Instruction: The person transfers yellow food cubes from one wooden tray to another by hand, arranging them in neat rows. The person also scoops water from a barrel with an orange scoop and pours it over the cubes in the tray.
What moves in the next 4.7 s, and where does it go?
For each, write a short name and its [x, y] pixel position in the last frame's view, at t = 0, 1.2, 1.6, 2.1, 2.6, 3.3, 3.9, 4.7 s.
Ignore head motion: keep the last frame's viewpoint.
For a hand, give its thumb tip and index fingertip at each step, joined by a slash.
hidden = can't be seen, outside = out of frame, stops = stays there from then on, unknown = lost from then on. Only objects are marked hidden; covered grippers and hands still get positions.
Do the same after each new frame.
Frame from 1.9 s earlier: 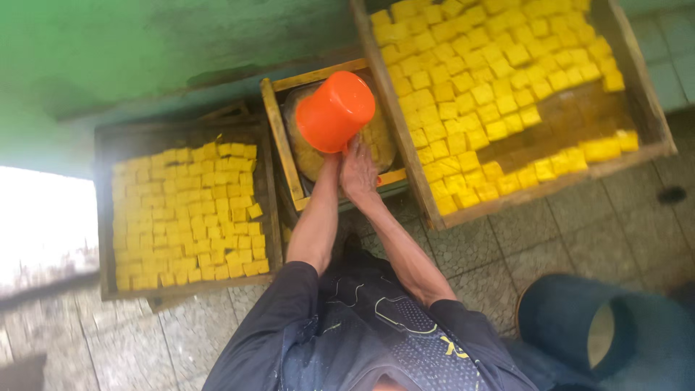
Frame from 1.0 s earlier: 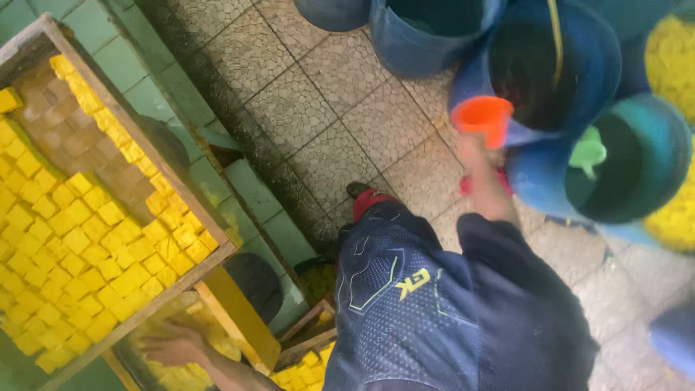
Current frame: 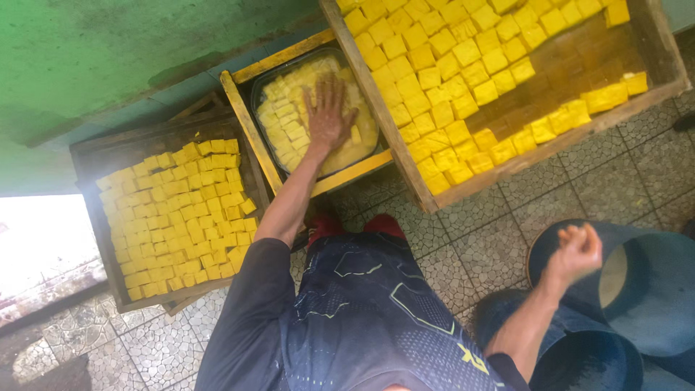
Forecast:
stack of yellow cubes: hidden outside outside [498, 63] [386, 130] [359, 154] [376, 127] [294, 139]
left hand: [358, 111]/[342, 80] [340, 137]/[320, 121] [387, 125]/[378, 110] [490, 59]/[481, 50] [368, 116]/[391, 110] [348, 138]/[359, 130] [351, 118]/[371, 110] [249, 162]/[245, 147]
right hand: [582, 227]/[587, 222] outside outside [509, 77]/[521, 41] [574, 118]/[579, 115] [529, 69]/[541, 65] [479, 97]/[498, 79] [289, 155]/[287, 124]

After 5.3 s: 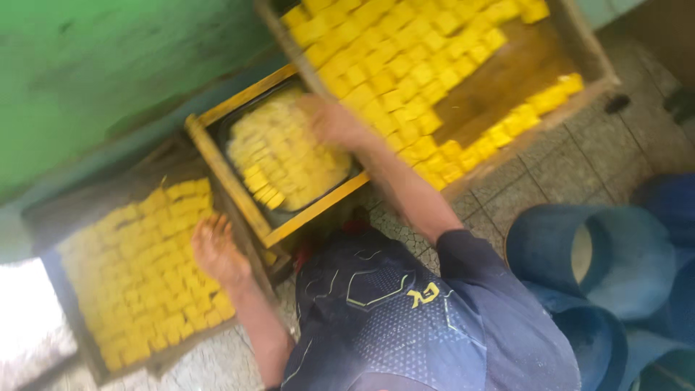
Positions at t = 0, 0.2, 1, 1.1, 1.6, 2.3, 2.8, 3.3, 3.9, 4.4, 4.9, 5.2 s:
stack of yellow cubes: hidden [504, 39] [463, 69] [467, 66] [236, 150] [242, 157] stops
stack of yellow cubes: hidden hidden hidden hidden hidden [448, 83] [423, 82] [247, 111] [232, 137] stops
yellow cubes: hidden hidden hidden hidden hidden hidden hidden [364, 85] [364, 85] [371, 83] [371, 91] [345, 105]
yellow cubes: hidden hidden hidden hidden hidden hidden hidden [424, 124] [424, 124] [425, 124] [406, 107] [399, 112]
left hand: [205, 230]/[201, 221] [220, 224]/[217, 217] [257, 207]/[255, 202] [255, 209]/[253, 205] [235, 227]/[233, 220] [199, 245]/[199, 240] [225, 223]/[223, 217] [194, 268]/[193, 261] [244, 209]/[241, 202] [369, 79]/[360, 60] [373, 97]/[367, 75] [346, 109]/[343, 93]
right hand: [322, 123]/[317, 93] [496, 34]/[511, 31] [476, 57]/[488, 41] [487, 49]/[493, 32] [244, 165]/[230, 128] [447, 80]/[459, 74] [418, 98]/[432, 80] [251, 111]/[253, 107] [325, 107]/[321, 94] [418, 130]/[428, 122] [399, 118]/[414, 106] [386, 119]/[401, 95]

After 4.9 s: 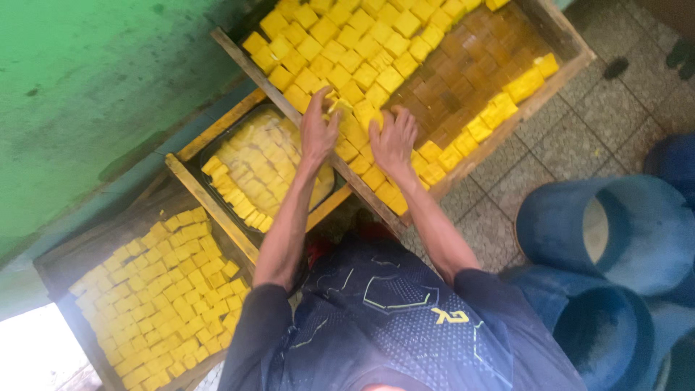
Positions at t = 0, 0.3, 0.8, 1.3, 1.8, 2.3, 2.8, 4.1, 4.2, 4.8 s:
yellow cubes: [338, 109] [313, 126] [248, 170] [220, 215] [272, 183] [288, 208] hidden hidden hidden hidden
yellow cubes: [375, 119] [364, 128] [286, 172] [270, 224] hidden hidden hidden hidden hidden hidden
yellow cube: hidden hidden hidden hidden hidden hidden hidden [243, 198] [233, 212] hidden
left hand: [339, 114]/[330, 94] [313, 131]/[309, 115] [235, 181]/[236, 163] [215, 222]/[208, 214] [260, 208]/[241, 186] [273, 208]/[275, 193] [297, 208]/[310, 192] [249, 204]/[236, 194] [241, 217]/[228, 207] [315, 182]/[319, 167]
right hand: [369, 131]/[382, 117] [353, 136]/[364, 111] [285, 181]/[277, 157] [267, 232]/[272, 213] [274, 193]/[271, 181] [294, 210]/[295, 197] [427, 150]/[432, 141] [301, 195]/[298, 181] [294, 199]/[297, 183] [382, 157]/[381, 143]

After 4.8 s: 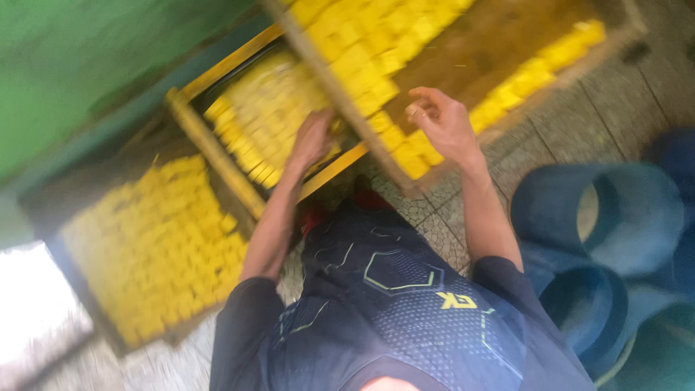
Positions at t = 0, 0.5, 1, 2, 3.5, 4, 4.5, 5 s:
stack of yellow cubes: [589, 33] [593, 29] [593, 37] [476, 92] hidden hidden hidden hidden
left hand: [327, 136]/[334, 121] [330, 144]/[346, 126] [366, 126]/[379, 111] [455, 77]/[465, 78] [254, 168]/[258, 156] [324, 98]/[312, 89] [326, 102]/[320, 91] [397, 109]/[395, 98]
right hand: [410, 111]/[409, 96] [604, 20]/[610, 10] [592, 38]/[598, 33] [546, 70]/[553, 61] [319, 128]/[303, 110] [403, 96]/[402, 73] [519, 90]/[522, 84] [489, 117]/[497, 104]

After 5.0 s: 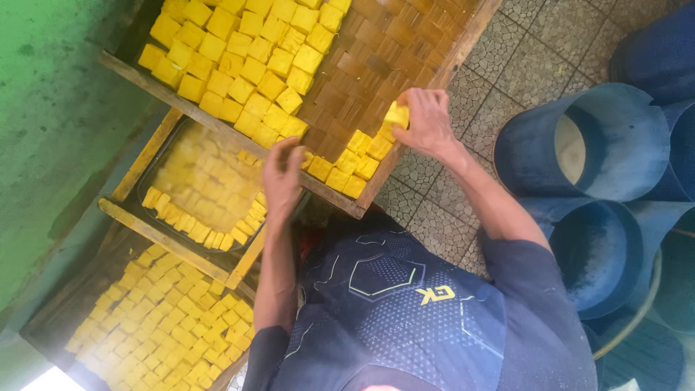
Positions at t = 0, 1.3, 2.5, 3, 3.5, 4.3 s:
yellow cubes: [397, 114] [207, 148] hidden hidden hidden hidden
stack of yellow cubes: hidden outside outside outside outside [304, 117]
left hand: [300, 152]/[297, 142] [225, 149]/[194, 143] [218, 129]/[207, 119] [212, 169]/[198, 160] [227, 186]/[218, 178] [286, 106]/[302, 98]
right hand: [397, 124]/[402, 109] [335, 181]/[339, 163] [320, 96]/[320, 88] outside outside outside

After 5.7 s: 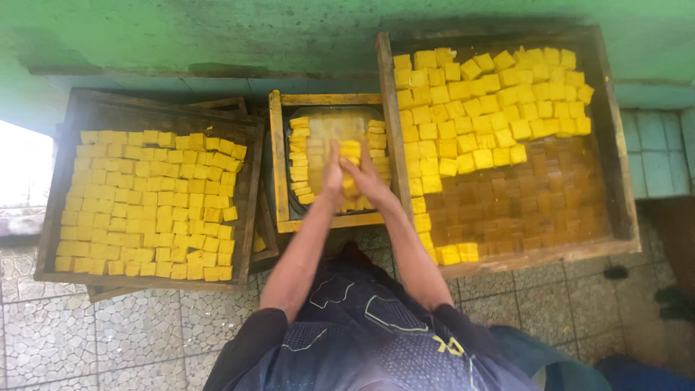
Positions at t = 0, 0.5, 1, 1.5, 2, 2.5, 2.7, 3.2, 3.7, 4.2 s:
stack of yellow cubes: [350, 155] [331, 116] [333, 117] [333, 117] [333, 117] hidden hidden hidden hidden hidden
stack of yellow cubes: hidden hidden hidden [500, 158] [478, 159] [359, 133] [355, 115] [356, 113] [367, 115] hidden
left hand: [332, 144]/[346, 147] [287, 148]/[296, 144] [264, 161]/[272, 157] [308, 156]/[312, 152] [323, 139]/[323, 134] [337, 126]/[344, 114] [338, 131]/[343, 113] [344, 124]/[349, 113] [349, 118]/[354, 103] [375, 156]/[367, 143]
right hand: [345, 162]/[359, 139] [324, 122]/[326, 123] [509, 139]/[507, 142] [505, 153]/[517, 154] [478, 160]/[493, 155] [370, 133]/[375, 125] [346, 122]/[364, 105] [349, 118]/[370, 106] [475, 147]/[477, 142] [592, 131]/[604, 137]

